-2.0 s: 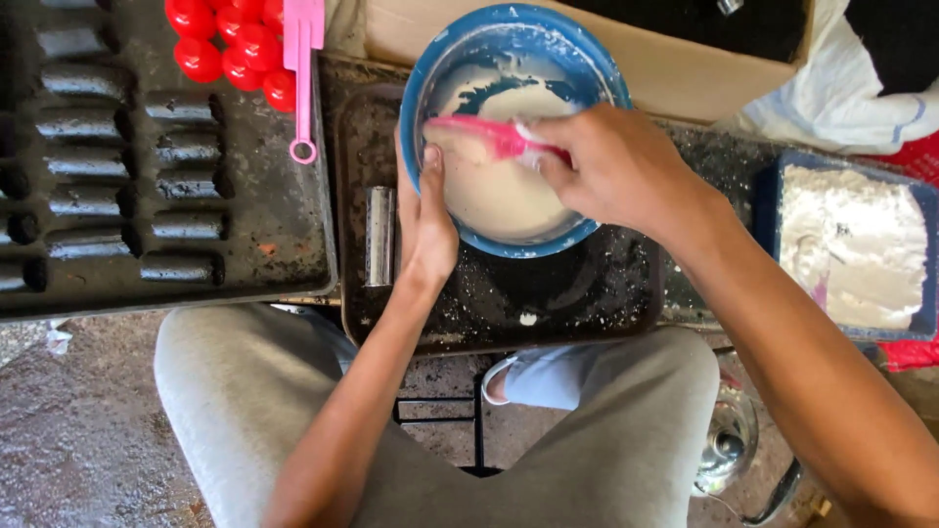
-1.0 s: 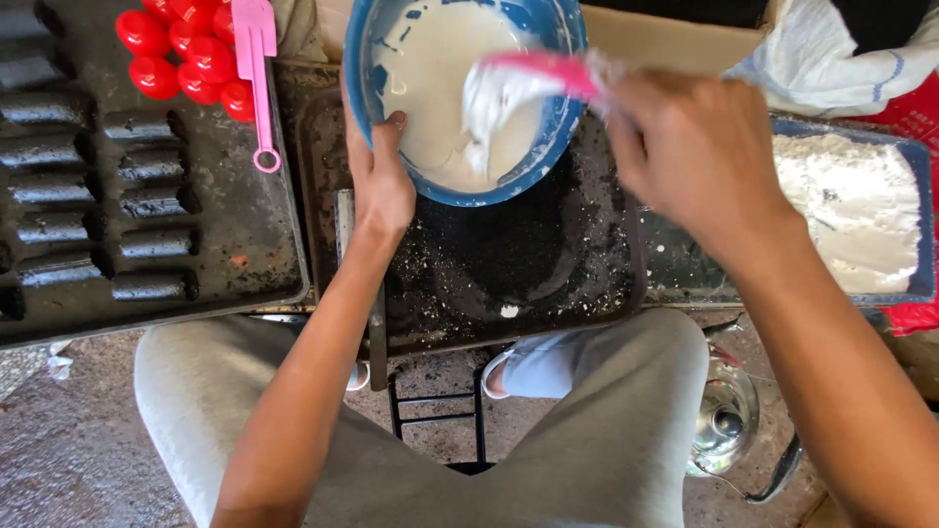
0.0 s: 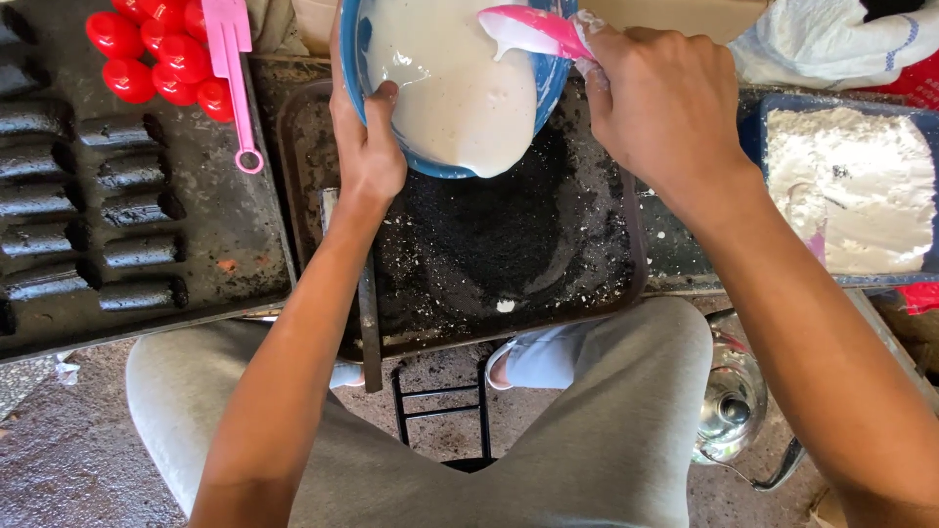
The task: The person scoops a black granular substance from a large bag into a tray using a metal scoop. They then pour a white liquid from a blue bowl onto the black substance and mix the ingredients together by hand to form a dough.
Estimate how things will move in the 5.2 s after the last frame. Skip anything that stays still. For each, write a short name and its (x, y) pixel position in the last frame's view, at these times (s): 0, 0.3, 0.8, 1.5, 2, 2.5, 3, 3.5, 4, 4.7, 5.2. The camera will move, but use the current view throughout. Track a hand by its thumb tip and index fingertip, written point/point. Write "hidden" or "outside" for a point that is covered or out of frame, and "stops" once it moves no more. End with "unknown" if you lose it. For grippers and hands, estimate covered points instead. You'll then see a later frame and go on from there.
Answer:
blue bowl: (455, 59) (455, 55) (454, 56) (452, 55) (455, 57) (478, 57) (528, 49) (633, 107) (670, 111) (715, 145) (738, 160)
bright pink plastic spoon: (550, 32) (556, 33) (560, 29) (558, 28) (558, 27) (552, 49) (734, 171) stops
long dark rod: (367, 293) (367, 293) (367, 293) (367, 293) (367, 293) (367, 293) (367, 293) (367, 293) (379, 247) (365, 241) (344, 248)
left hand: (379, 91)/(349, 4) (382, 85)/outside (380, 80)/outside (379, 81)/(344, 0) (374, 89)/(348, 5) (386, 66)/(394, 34) (446, 64)/(415, 13) (571, 107)/(516, 77) (403, 253)/(329, 208) (376, 231)/(299, 201) (345, 225)/(276, 176)
right hand: (597, 76)/(591, 27) (605, 75)/(599, 25) (608, 72)/(615, 40) (605, 71)/(609, 39) (603, 69)/(608, 40) (614, 42)/(620, 27) (689, 148)/(666, 143) (700, 177)/(692, 173) (726, 185)/(711, 195) (751, 213)/(758, 237) (764, 226)/(756, 241)

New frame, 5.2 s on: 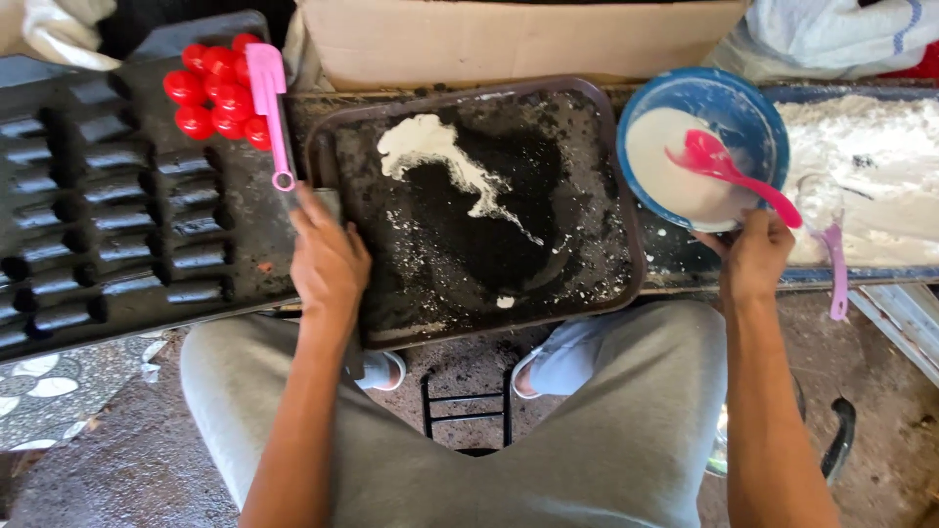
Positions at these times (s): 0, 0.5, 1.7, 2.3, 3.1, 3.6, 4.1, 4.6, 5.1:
short shiny metal tube: (327, 214) (330, 211) (315, 234) stops
black granular mixture: (481, 227) (481, 227) (463, 218) (459, 215) (457, 206) (472, 201) (472, 191) (473, 180) (473, 179)
left hand: (350, 227)/(291, 187) (350, 227)/(310, 183) (399, 176)/(347, 161) (419, 131)/(389, 111) (432, 132)/(428, 119) (463, 173)/(457, 155) (494, 215)/(463, 159) (485, 175)/(455, 155) (474, 194)/(462, 151)
right hand: (747, 214)/(738, 228) (741, 209)/(730, 211) (506, 180)/(544, 146) (465, 129)/(467, 104) (434, 118)/(423, 105) (468, 179)/(461, 147) (466, 233)/(471, 152) (465, 202)/(479, 160) (475, 204)/(473, 162)

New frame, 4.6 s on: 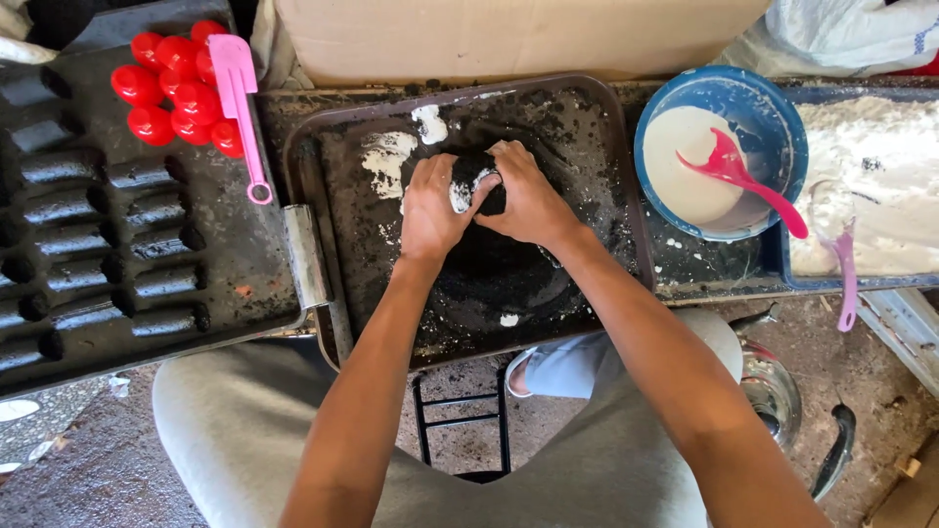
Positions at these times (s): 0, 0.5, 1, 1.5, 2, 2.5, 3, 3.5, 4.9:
black granular mixture: (477, 188) (478, 189) (486, 195) (489, 219) (482, 225) (474, 222) (470, 211) (489, 214) (479, 221)
left hand: (491, 185)/(458, 162) (481, 208)/(469, 162) (492, 213)/(464, 144) (485, 212)/(478, 162) (482, 234)/(493, 168) (503, 248)/(481, 151) (502, 225)/(466, 141) (485, 225)/(467, 136) (505, 214)/(473, 118)
right hand: (470, 215)/(485, 169) (482, 218)/(480, 173) (466, 231)/(469, 190) (508, 283)/(491, 213) (472, 260)/(487, 165) (469, 171)/(458, 143) (461, 193)/(465, 173) (477, 200)/(471, 165) (464, 218)/(458, 184)

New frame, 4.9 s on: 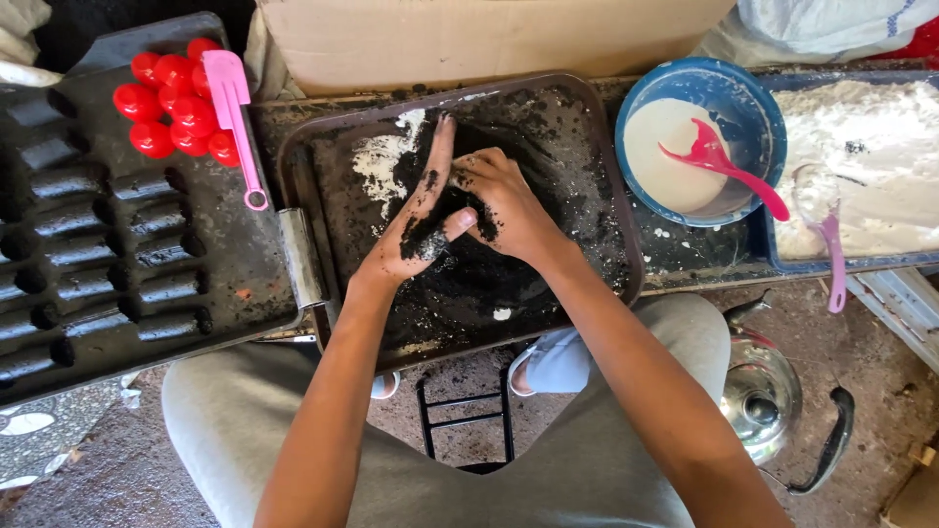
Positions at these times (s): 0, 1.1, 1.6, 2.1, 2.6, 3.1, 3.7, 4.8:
black granular mixture: (462, 217) (460, 229) (460, 233) (473, 213) (465, 229) (465, 232) (461, 236) (470, 226)
left hand: (483, 207)/(451, 119) (462, 176)/(443, 133) (435, 168)/(420, 120) (471, 170)/(455, 113) (419, 169)/(429, 108) (391, 145)/(413, 114) (370, 149)/(402, 114) (398, 147)/(432, 119)
right hand: (449, 216)/(443, 184) (448, 213)/(445, 203) (454, 226)/(448, 219) (460, 218)/(460, 195) (457, 219)/(451, 203) (468, 231)/(460, 209) (455, 240)/(450, 213) (454, 219)/(448, 206)

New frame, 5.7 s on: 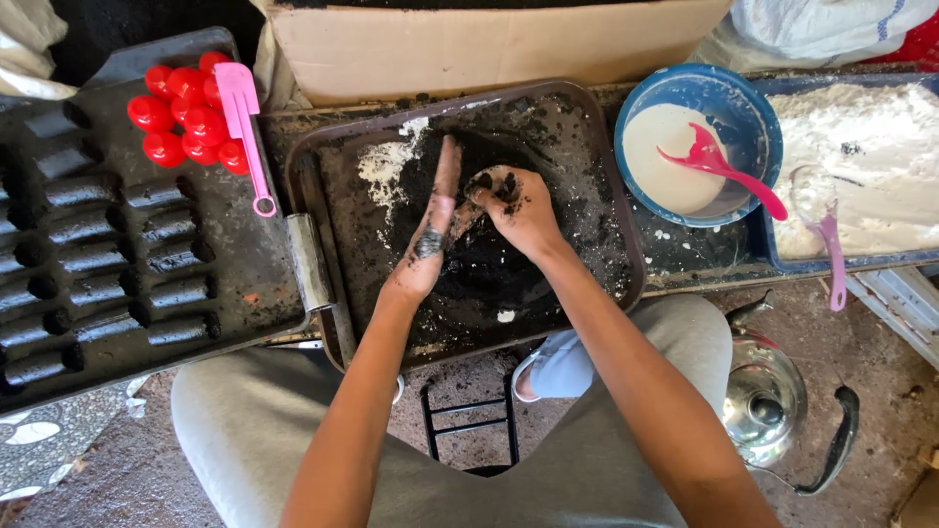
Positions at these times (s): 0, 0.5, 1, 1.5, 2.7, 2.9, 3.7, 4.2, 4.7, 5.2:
black granular mixture: (481, 232) (487, 225) (459, 222) (458, 222) (457, 226) (454, 227) (455, 226) (459, 228) (453, 230) (460, 239)
left hand: (464, 188)/(456, 141) (484, 231)/(469, 169) (472, 242)/(411, 183) (415, 268)/(413, 182) (415, 253)/(413, 198) (426, 251)/(409, 191) (423, 262)/(407, 195) (423, 261)/(408, 193) (432, 262)/(410, 194) (441, 257)/(434, 213)
right hand: (477, 193)/(479, 198) (492, 169)/(482, 173) (431, 170)/(426, 124) (409, 172)/(400, 127) (397, 185)/(397, 172) (402, 187)/(404, 180) (474, 216)/(458, 200) (449, 176)/(433, 149) (465, 239)/(464, 207) (461, 203)/(469, 205)

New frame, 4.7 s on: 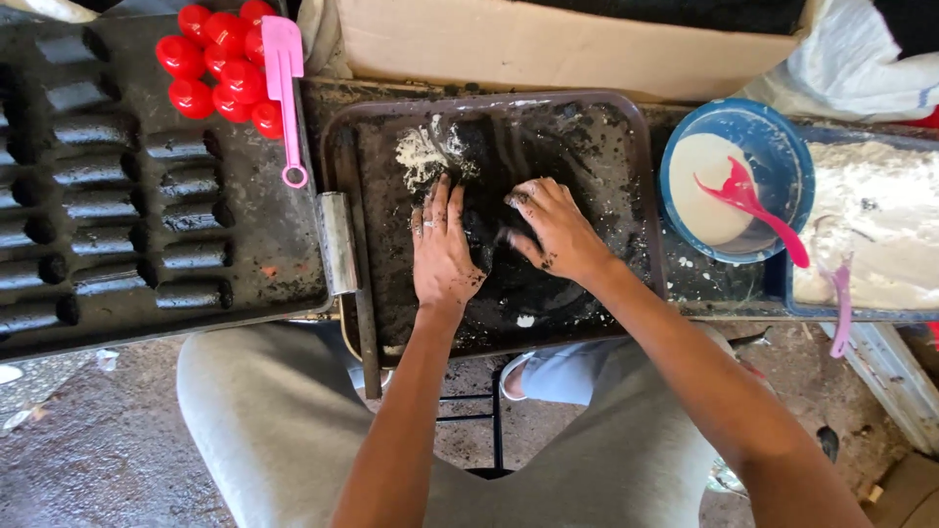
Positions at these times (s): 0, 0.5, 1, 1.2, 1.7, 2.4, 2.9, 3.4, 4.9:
black granular mixture: (494, 227) (497, 236) (503, 241) (510, 237) (518, 250) stops
left hand: (465, 255)/(456, 183) (473, 251)/(475, 206) (471, 269)/(476, 208) (472, 251)/(483, 207) (487, 233)/(496, 214) stops
right hand: (507, 238)/(509, 205) (505, 200)/(512, 203) (518, 197)/(515, 175) (506, 184)/(499, 160) (424, 167)/(406, 160) (451, 177)/(440, 173) (481, 187)/(482, 197) (471, 178)/(472, 188) (516, 200)/(493, 196)

